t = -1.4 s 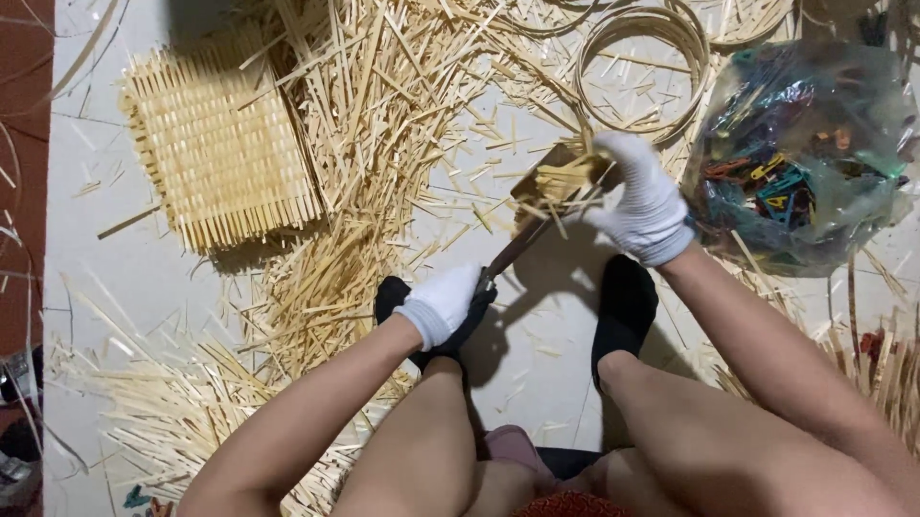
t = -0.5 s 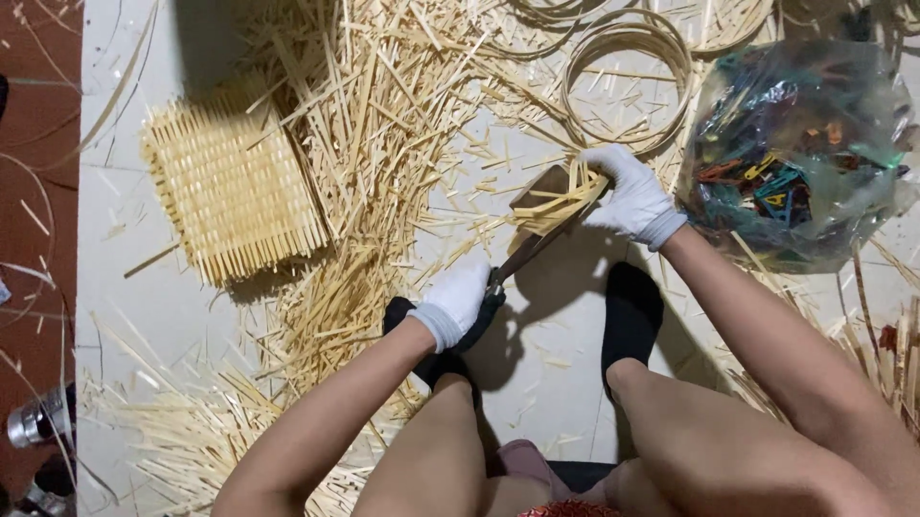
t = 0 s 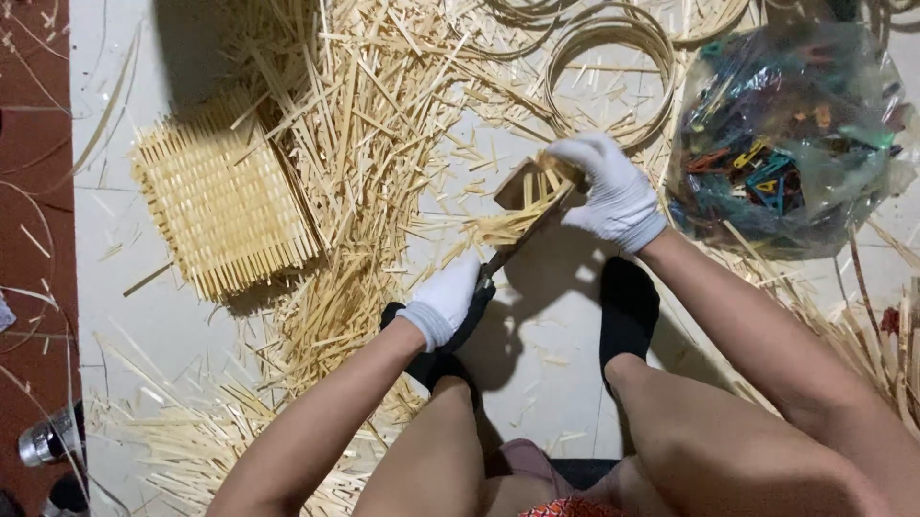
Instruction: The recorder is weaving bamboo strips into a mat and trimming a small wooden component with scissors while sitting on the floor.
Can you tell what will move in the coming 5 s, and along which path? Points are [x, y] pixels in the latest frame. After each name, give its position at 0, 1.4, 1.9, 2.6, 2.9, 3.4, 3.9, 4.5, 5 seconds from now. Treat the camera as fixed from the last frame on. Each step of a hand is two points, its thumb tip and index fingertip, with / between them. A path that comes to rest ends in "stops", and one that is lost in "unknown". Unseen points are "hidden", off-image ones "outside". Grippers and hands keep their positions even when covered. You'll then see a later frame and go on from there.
large black scissors: [492, 266] [482, 260] [474, 259] [472, 263] [465, 271] [469, 268] [472, 269] [474, 267] [466, 265]
wooden disc with block handle: [525, 194] [515, 182] [514, 182] [511, 191] [523, 176] [526, 168] [522, 176] [511, 194] [513, 188]
round woven bamboo tray: [543, 205] [540, 189] [539, 186] [542, 192] [552, 181] [551, 180] [547, 187] [536, 203] [536, 202]
left hand: [485, 284]/[474, 276] [482, 279]/[471, 270] [479, 277]/[463, 264] [475, 281]/[464, 271] [470, 289]/[453, 283] [470, 287]/[455, 284] [471, 287]/[458, 281] [471, 290]/[461, 280] [465, 283]/[454, 276]
right hand: [555, 217]/[554, 152] [547, 214]/[541, 150] [541, 213]/[554, 119] [553, 211]/[547, 158] [555, 211]/[558, 141] [546, 204]/[562, 123] [548, 212]/[556, 151] [545, 215]/[545, 176] [547, 211]/[545, 169]

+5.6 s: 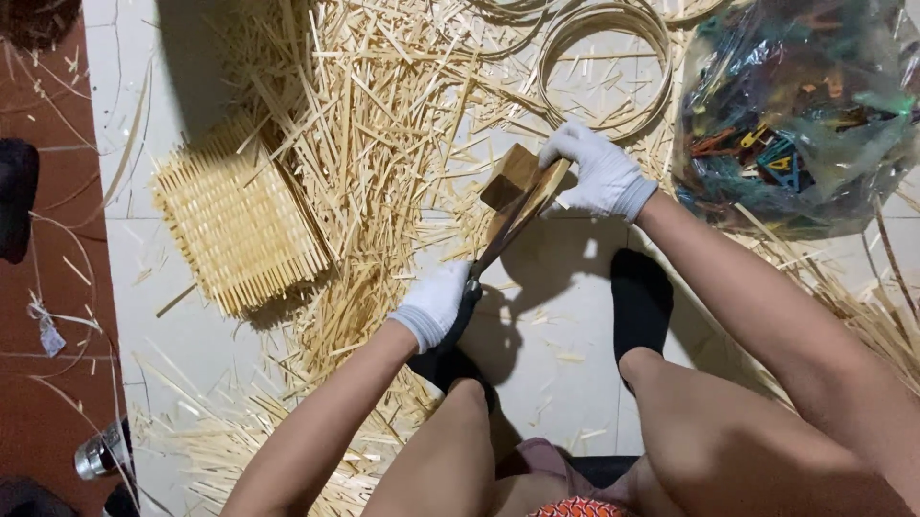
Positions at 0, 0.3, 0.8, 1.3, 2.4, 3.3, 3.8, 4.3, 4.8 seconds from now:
large black scissors: [479, 267] [473, 276] [477, 274] [467, 345] [420, 239] stops
wooden disc with block handle: [515, 188] [518, 187] [517, 186] [563, 215] [559, 219] [550, 250] [546, 256] [555, 256] [553, 259]
round woven bamboo tray: [542, 197] [545, 198] [546, 198] [575, 268] hidden hidden hidden hidden hidden
left hand: [474, 288]/[464, 280] [468, 294]/[461, 291] [477, 297]/[464, 293] [458, 356]/[437, 344] [553, 325]/[552, 305] [512, 200]/[512, 214] [512, 203]/[511, 215] [558, 310]/[605, 245] [567, 280]/[593, 248]
right hand: [547, 215]/[545, 166] [550, 218]/[549, 168] [540, 215]/[548, 159] [604, 196]/[597, 184] [608, 219]/[607, 190] [569, 197]/[569, 198] [574, 202]/[571, 213] [562, 197]/[557, 195] [557, 204]/[555, 202]

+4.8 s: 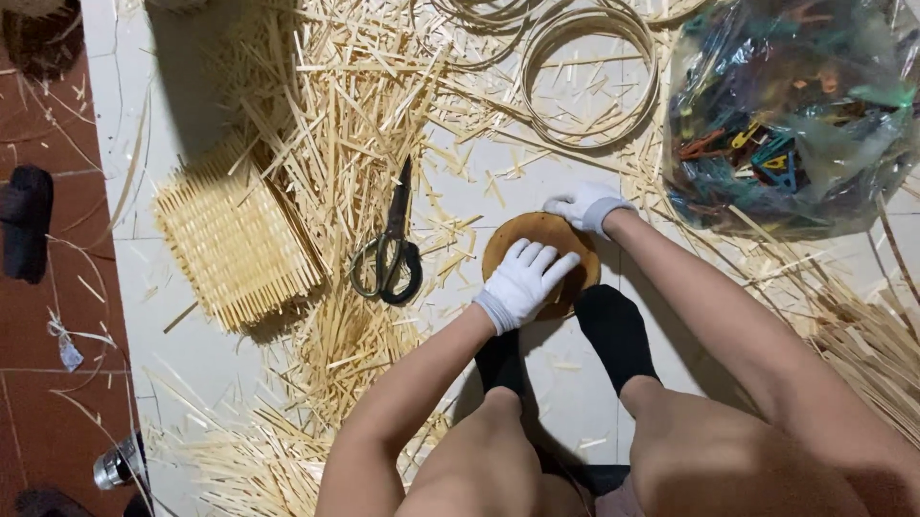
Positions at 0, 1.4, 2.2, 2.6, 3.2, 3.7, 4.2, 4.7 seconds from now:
wooden disc with block handle: [540, 266] [386, 210] stops
round woven bamboo tray: hidden [541, 273] [542, 235] [538, 260] [539, 251] [542, 259] stops
left hand: [552, 287]/[574, 254] [496, 244]/[493, 244] [490, 231]/[483, 227] [498, 226]/[503, 208] [497, 216]/[491, 208] [505, 223]/[499, 219] stops
right hand: [548, 209]/[548, 206] [506, 224]/[509, 225] [576, 201]/[578, 189] [537, 201]/[541, 192] [582, 222]/[592, 221] [527, 206]/[528, 203] [557, 211]/[565, 209] [538, 208]/[537, 198]

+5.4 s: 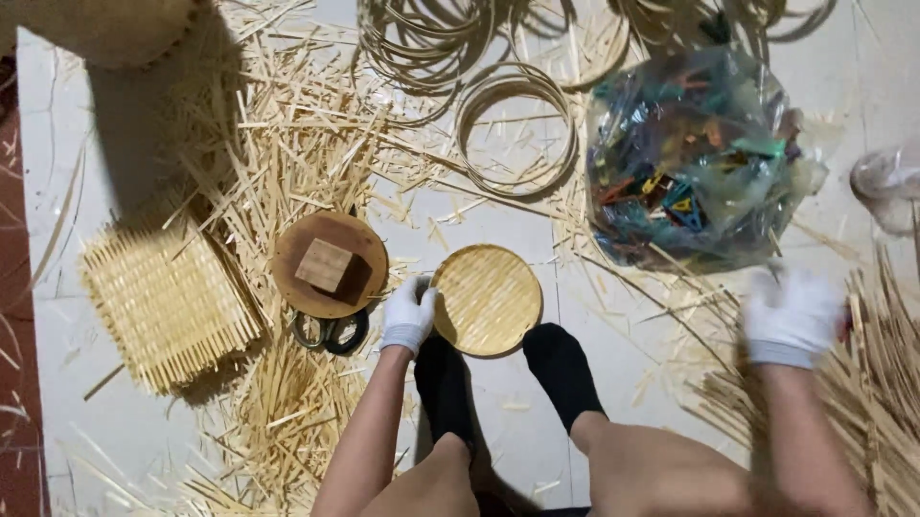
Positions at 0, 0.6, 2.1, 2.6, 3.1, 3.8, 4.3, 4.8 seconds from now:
round woven bamboo tray: [486, 299] [484, 308] [498, 295] [491, 298] [493, 297] [496, 303] [492, 300] [506, 276]
long thin bamboo strip: hidden [626, 259] [615, 221] [578, 245] [590, 259] [578, 293] [579, 286] [548, 217]
orange-brown clothespin: hidden hidden hidden hidden hidden hidden [481, 247] [459, 252]
left hand: [436, 291]/[433, 284] [434, 289]/[433, 279] [462, 268]/[457, 252] [456, 264]/[457, 256] [457, 264]/[458, 256] [458, 271]/[458, 257] [459, 268]/[457, 257] [447, 272]/[440, 281]
right hand: [758, 284]/[773, 279] [585, 255]/[576, 228] [496, 247]/[486, 242] [490, 253]/[489, 244] [489, 254]/[493, 241] [635, 178]/[668, 168] [486, 251]/[484, 237] [508, 223]/[494, 220]

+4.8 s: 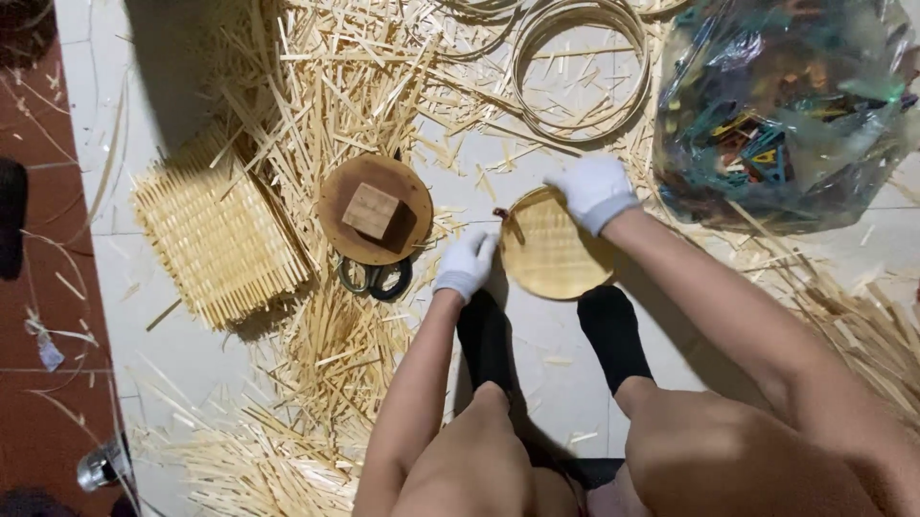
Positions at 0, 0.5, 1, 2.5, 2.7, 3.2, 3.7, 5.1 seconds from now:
round woven bamboo tray: [556, 244] [557, 252] [548, 265] [547, 265] [546, 265] [542, 268] [520, 238] [542, 261]
long thin bamboo strip: [611, 180] [618, 153] [534, 211] [531, 211] [529, 211] [541, 214] [517, 184] [543, 206]
orange-brown clothespin: [506, 215] hidden hidden [574, 321] [574, 323] [569, 324] [581, 252] hidden
left hand: [492, 237]/[484, 245] [507, 241]/[494, 245] [498, 266]/[491, 260] [491, 276]/[498, 215] [488, 264]/[498, 220] [510, 229]/[521, 206] [476, 229]/[472, 213] [509, 221]/[519, 208]
right hand: [563, 186]/[548, 181] [558, 191]/[565, 183] [556, 215]/[555, 198] [561, 220]/[559, 207] [567, 222]/[563, 213] [560, 226]/[558, 216] [553, 186]/[558, 181] [555, 212]/[562, 198]

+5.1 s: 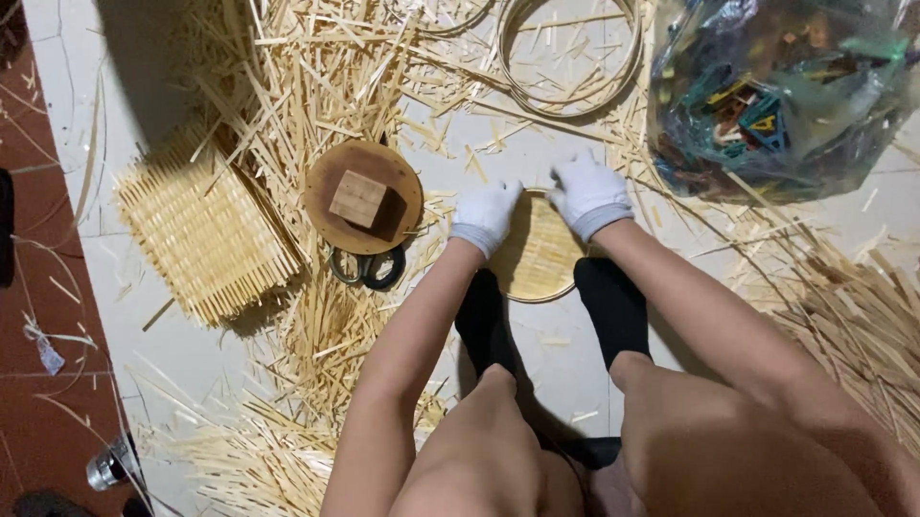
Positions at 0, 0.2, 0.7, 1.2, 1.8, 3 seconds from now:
long thin bamboo strip: [535, 190] [524, 198] [516, 203] [520, 204] [527, 202] hidden
orange-brown clothespin: hidden hidden hidden hidden [561, 205] [529, 209]
left hand: [501, 207]/[511, 192] [493, 220]/[496, 208] [483, 234]/[498, 201] [484, 242]/[501, 202] [487, 243]/[503, 204] [503, 210]/[502, 198]
right hand: [547, 195]/[554, 181] [543, 201]/[550, 196] [532, 202]/[533, 202] [538, 205]/[540, 206] [550, 215]/[560, 197] [545, 202]/[544, 196]

